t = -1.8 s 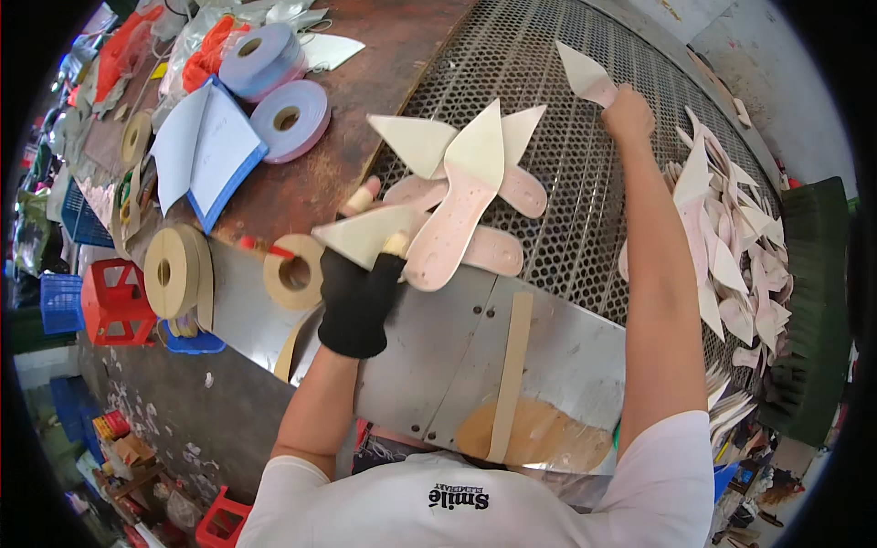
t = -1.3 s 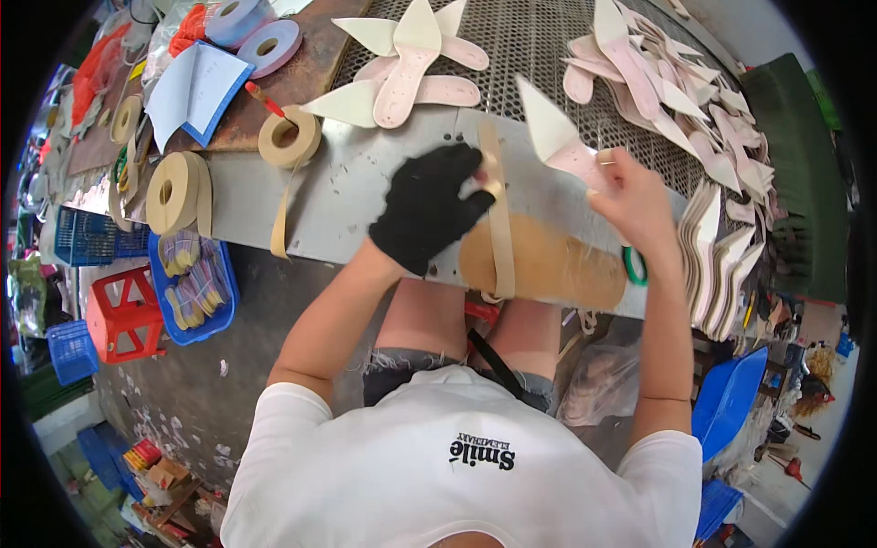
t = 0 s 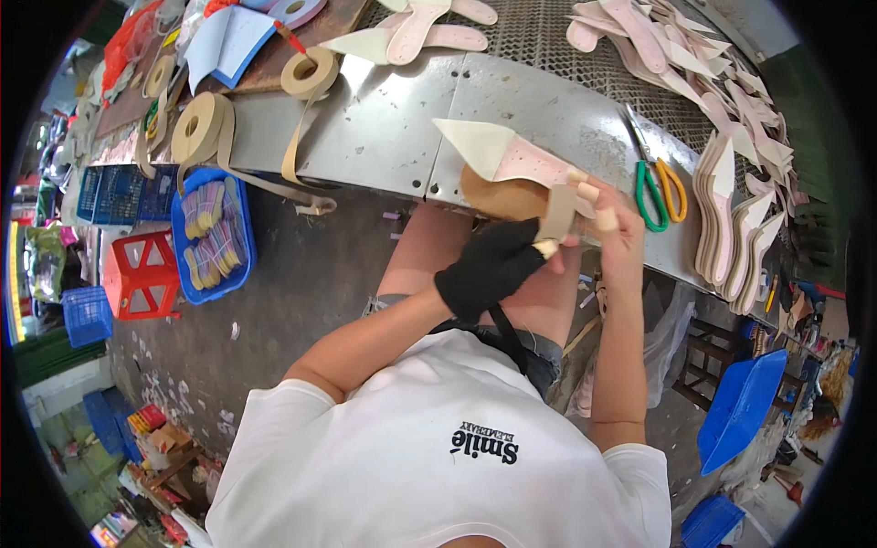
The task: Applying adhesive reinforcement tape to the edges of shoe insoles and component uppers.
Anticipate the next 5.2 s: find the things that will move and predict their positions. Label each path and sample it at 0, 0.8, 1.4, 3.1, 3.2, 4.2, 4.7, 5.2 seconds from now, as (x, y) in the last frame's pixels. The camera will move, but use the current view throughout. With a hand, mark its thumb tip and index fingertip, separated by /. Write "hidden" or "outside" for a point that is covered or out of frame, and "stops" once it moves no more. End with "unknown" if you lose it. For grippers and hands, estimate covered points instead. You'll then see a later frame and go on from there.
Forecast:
pink insole with pointed cream toe: (521, 159) (530, 160) (527, 162) (568, 215) (567, 214) (545, 201) (546, 194) (520, 179)
beige tape strip: (559, 212) (548, 164) (522, 139) (586, 215) (587, 212) (549, 70) (576, 58) (499, 48)
left hand: (549, 250)/(567, 243) (494, 152)/(502, 124) (507, 154)/(507, 132) (555, 208)/(564, 189) (551, 215)/(558, 195) (553, 148)/(558, 135) (563, 131)/(564, 129) (531, 153)/(542, 164)
right hand: (584, 205)/(577, 190) (600, 161)/(596, 152) (540, 149)/(539, 140) (591, 218)/(595, 206) (590, 217)/(595, 206) (567, 223)/(576, 217) (563, 210)/(568, 202) (582, 211)/(579, 199)

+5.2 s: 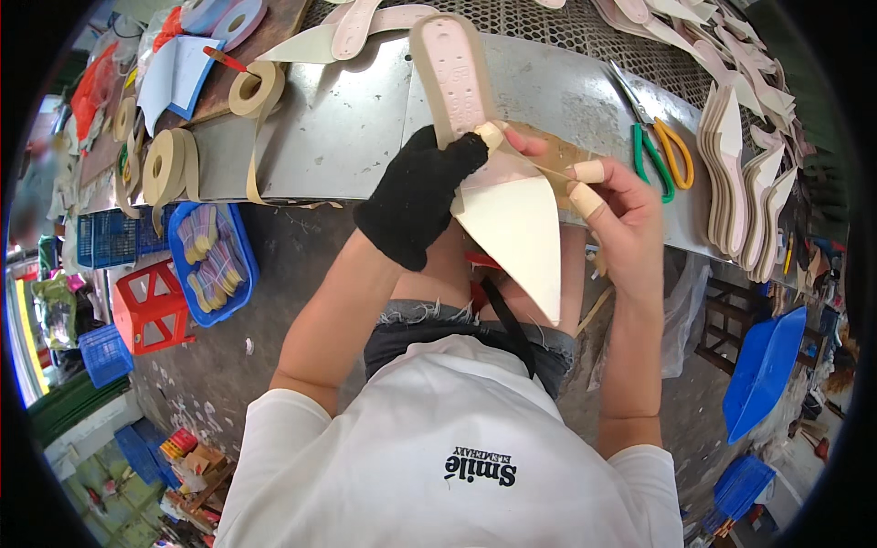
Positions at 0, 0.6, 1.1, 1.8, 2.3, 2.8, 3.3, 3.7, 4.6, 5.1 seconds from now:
pink insole with pointed cream toe: (491, 170) (440, 238) (416, 265) (461, 230) (499, 218) (511, 224) (516, 246) (522, 194) (538, 193) (544, 192)
beige tape strip: (441, 18) (371, 130) (347, 200) (377, 96) (481, 53) (528, 102) (568, 100) (572, 72) (612, 110) (609, 91)
scissors with green and yellow handles: (645, 126) (646, 124) (527, 318) (599, 160) stops
left hand: (498, 137)/(518, 146) (431, 208)/(450, 206) (401, 242)/(425, 232) (491, 237)/(484, 215) (500, 191)/(495, 173) (517, 212)/(511, 198) (516, 237)/(541, 240) (519, 196)/(522, 133) (501, 242)/(513, 184) (522, 239)/(516, 210)
right hand: (573, 197)/(567, 183) (663, 163)/(675, 144) (508, 361)/(533, 328) (586, 219)/(597, 219) (524, 238)/(532, 236) (540, 131)/(545, 145) (556, 123)/(529, 124) (553, 151)/(576, 79) (612, 119)/(599, 109) (573, 115)/(605, 66)

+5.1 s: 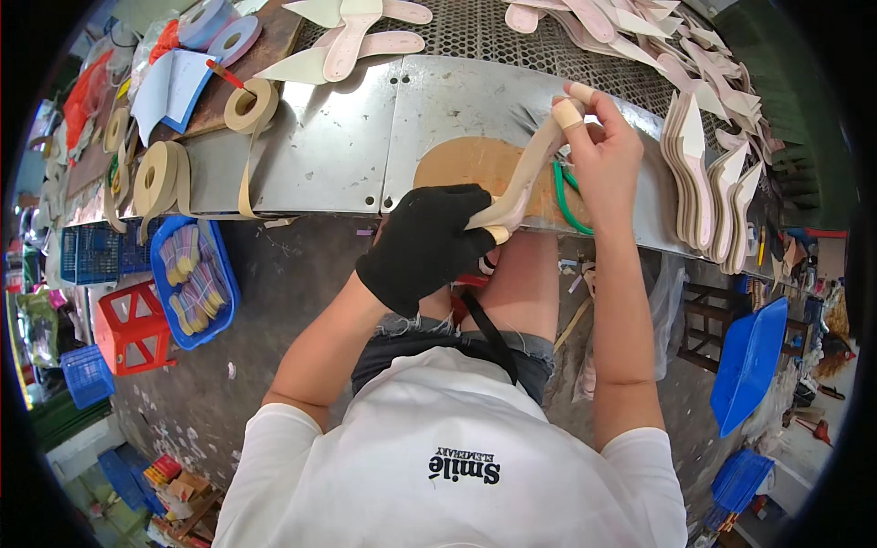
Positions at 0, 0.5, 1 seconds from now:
pink insole with pointed cream toe: (517, 196) (516, 202) (581, 156)
beige tape strip: (570, 104) (582, 87) hidden
left hand: (498, 238)/(492, 213) (480, 249)/(481, 224) (472, 170)/(527, 208)
right hand: (540, 127)/(568, 83) (567, 102)/(560, 83) (605, 191)/(617, 164)

